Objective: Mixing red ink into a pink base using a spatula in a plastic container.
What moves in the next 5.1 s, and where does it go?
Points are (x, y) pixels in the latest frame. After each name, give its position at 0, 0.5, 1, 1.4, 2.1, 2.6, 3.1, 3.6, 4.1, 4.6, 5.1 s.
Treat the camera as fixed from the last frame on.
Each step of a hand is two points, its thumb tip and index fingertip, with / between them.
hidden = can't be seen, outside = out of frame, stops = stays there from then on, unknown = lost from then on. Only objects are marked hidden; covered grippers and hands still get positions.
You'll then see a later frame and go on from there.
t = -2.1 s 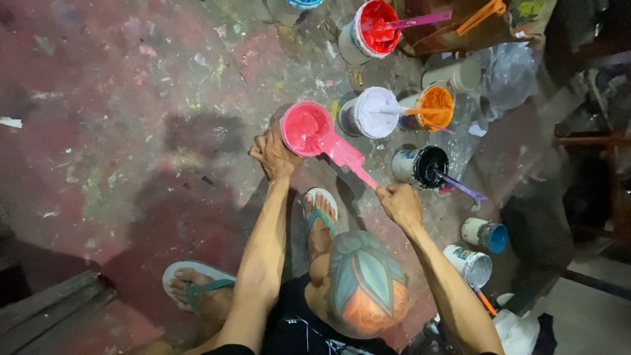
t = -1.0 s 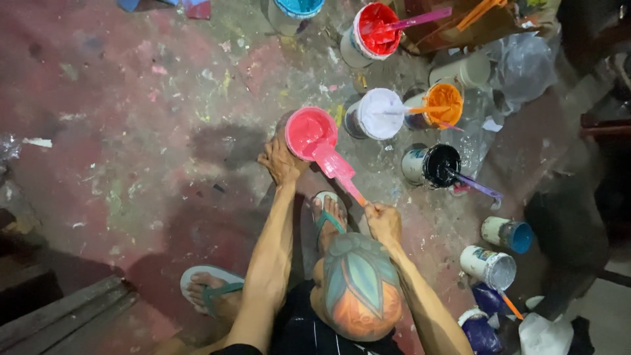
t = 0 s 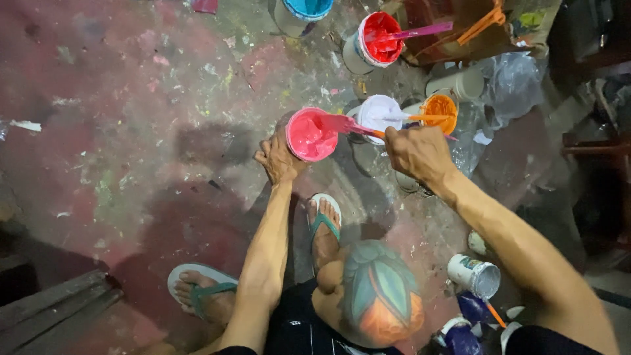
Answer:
orange-handled spatula with pink-coated blade: (357, 128) (351, 153) (335, 128) (336, 147) (325, 120) (342, 119) stops
white tub of red ink: (374, 42) (374, 42) (374, 42) (374, 42) (374, 42) (374, 42) (382, 37) (345, 46) (238, 46) (129, 75) (159, 88)
magenta spatula with red-coated blade: (411, 33) (411, 33) (411, 33) (411, 33) (411, 33) (411, 33) (411, 33) (411, 33) (264, 50) (242, 55) (245, 86)
left hand: (314, 157)/(283, 126) (312, 153)/(284, 127) (313, 153)/(284, 127) (315, 154)/(284, 125) (299, 155)/(281, 129) (349, 85)/(340, 30) (372, 26)/(378, 23) (338, 75)/(328, 4) (219, 79)/outside (148, 149)/outside (161, 125)/(44, 37)
right hand: (395, 144)/(401, 147) (374, 180)/(386, 188) (355, 140)/(361, 147) (353, 149)/(353, 152) (332, 120)/(341, 113) (353, 213)/(356, 222) (362, 219)/(362, 224) (440, 155)/(440, 150) (368, 21)/(389, 39) (336, 55)/(350, 71) (313, 90)/(322, 108)

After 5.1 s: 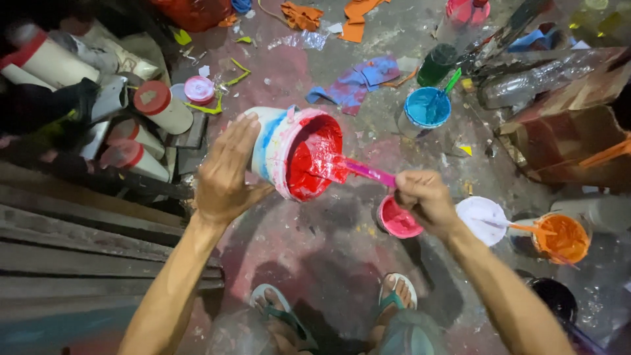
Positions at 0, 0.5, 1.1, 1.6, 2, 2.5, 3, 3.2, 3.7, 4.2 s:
white tub of red ink: (294, 153) (311, 166) (311, 153) (310, 138) (298, 105) (311, 104) (327, 113) (327, 110) (322, 96) (316, 99)
magenta spatula with red-coated blade: (355, 168) (349, 202) (354, 199) (370, 175) (364, 193) (385, 201) (433, 180) (429, 154) (376, 164) (383, 181)
left hand: (288, 173)/(260, 124) (307, 181)/(282, 135) (310, 176)/(279, 137) (313, 167)/(273, 124) (310, 148)/(247, 88) (321, 146)/(264, 85) (328, 146)/(279, 92) (331, 143)/(280, 89) (333, 136)/(268, 83) (329, 135)/(269, 86)
right hand: (398, 178)/(402, 193) (383, 200)/(386, 213) (392, 208)/(399, 225) (416, 208)/(415, 212) (406, 243)/(416, 230) (448, 259)/(456, 253) (531, 232)/(528, 232) (513, 199)/(497, 208) (421, 196)/(417, 221) (425, 209)/(425, 234)

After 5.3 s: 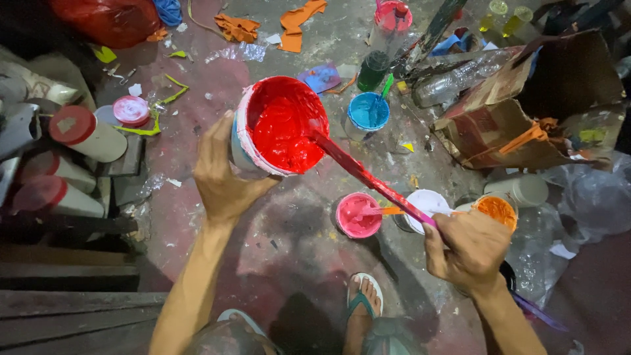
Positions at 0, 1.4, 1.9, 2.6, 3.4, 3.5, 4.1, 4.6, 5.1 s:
white tub of red ink: (279, 127) (300, 140) (333, 167) (341, 176) (297, 178) (292, 183) (298, 181) (314, 185) (394, 166)
magenta spatula with red-coated blade: (368, 178) (354, 194) (379, 221) (404, 245) (384, 253) (383, 255) (390, 252) (402, 249) (421, 145)
left hand: (289, 166)/(233, 116) (298, 169)/(264, 126) (330, 196)/(309, 155) (333, 199)/(319, 164) (306, 205)/(281, 176) (302, 210)/(277, 183) (307, 208)/(282, 177) (318, 214)/(294, 181) (384, 196)/(378, 149)
right hand: (428, 222)/(429, 227) (401, 212)/(403, 233) (409, 247)/(404, 261) (431, 278)/(424, 290) (405, 284)/(404, 292) (404, 284)/(403, 292) (411, 285)/(406, 292) (422, 284)/(414, 294) (440, 123)/(464, 116)

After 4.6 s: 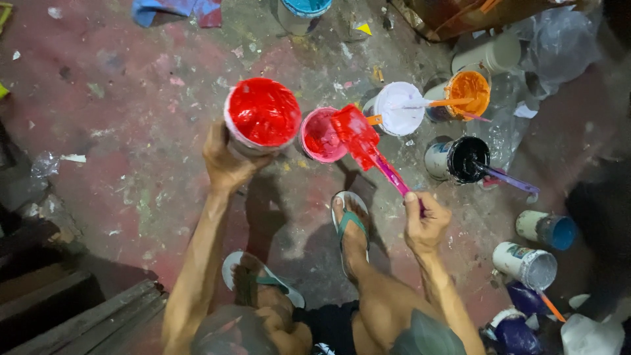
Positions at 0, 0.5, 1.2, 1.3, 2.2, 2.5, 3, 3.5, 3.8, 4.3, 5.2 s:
plastic container of pink ink: (324, 135) (324, 135) (324, 135) (324, 135) (306, 153) (283, 177) (266, 185) (266, 179) (269, 177) (275, 171) (277, 172)
orange-handled spatula with pink-coated blade: (371, 120) (371, 120) (371, 120) (371, 120) (305, 136) (280, 158) (243, 176) (251, 166) (260, 184) (269, 179) (276, 176)
white tub of red ink: (262, 116) (358, 65) (389, 39) stops
magenta spatula with red-coated blade: (377, 158) (384, 24) (418, 11) stops
left hand: (279, 151)/(235, 119) (354, 110)/(334, 45) (324, 92)/(320, 64) (297, 118)/(295, 107) (313, 164)/(295, 145) (287, 194)/(274, 163) (276, 190)/(250, 181) (275, 190)/(248, 165) (275, 187)/(248, 168) (271, 182)/(252, 168) (287, 178)/(250, 167)
right hand: (409, 195)/(402, 206) outside (421, 140)/(417, 127) (402, 128)/(400, 115) (309, 119)/(324, 137) (293, 147)/(308, 156) (239, 158)/(266, 177) (266, 158)/(294, 166) (266, 190)/(288, 186) (274, 185)/(295, 190) (271, 162)/(277, 165)

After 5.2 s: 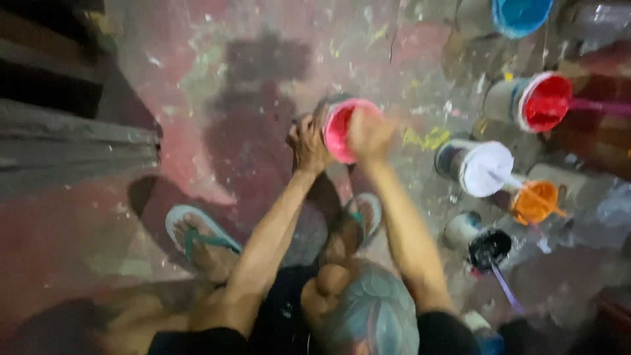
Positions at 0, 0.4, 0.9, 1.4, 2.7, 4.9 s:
plastic container of pink ink: (347, 129) (347, 125) (354, 119) (352, 126) (343, 142) (351, 131)
right hand: (355, 117)/(359, 124) (356, 101)/(361, 111) (346, 101)/(346, 123) (376, 110)/(386, 110) (375, 100)/(369, 123) (336, 131)/(344, 148)

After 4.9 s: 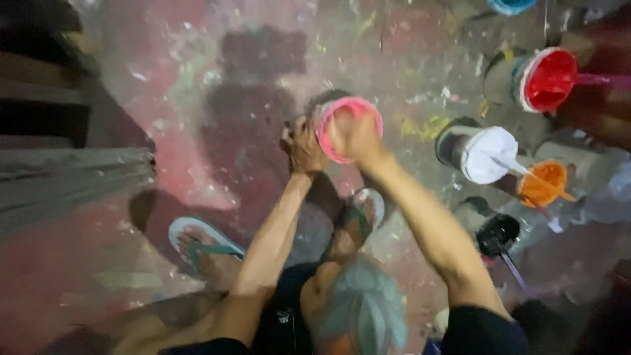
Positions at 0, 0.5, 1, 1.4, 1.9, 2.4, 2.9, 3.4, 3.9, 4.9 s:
plastic container of pink ink: (346, 128) (344, 129) (343, 127) (347, 122) (345, 126) (333, 132) (349, 125) (365, 126) (361, 125) (359, 122)
orange-handled spatula with pink-coated blade: hidden (351, 133) (355, 121) (356, 126) (357, 133) (351, 108) (378, 139) (375, 130) (376, 124) (377, 113)
left hand: (331, 135)/(318, 109) (333, 139)/(321, 108) (329, 134)/(314, 105) (335, 141)/(318, 108) (320, 128)/(314, 105) (321, 133)/(312, 109) (329, 138)/(342, 106) (346, 136)/(332, 99) (336, 129)/(330, 101) (344, 130)/(329, 95)
right hand: (332, 127)/(342, 143) (349, 102)/(351, 118) (357, 91)/(359, 111) (347, 119)/(355, 141) (350, 154)/(370, 157) (374, 81)/(363, 113) (396, 149)/(412, 180) (384, 107)/(386, 116) (368, 108)/(365, 136) (397, 79)/(390, 104)

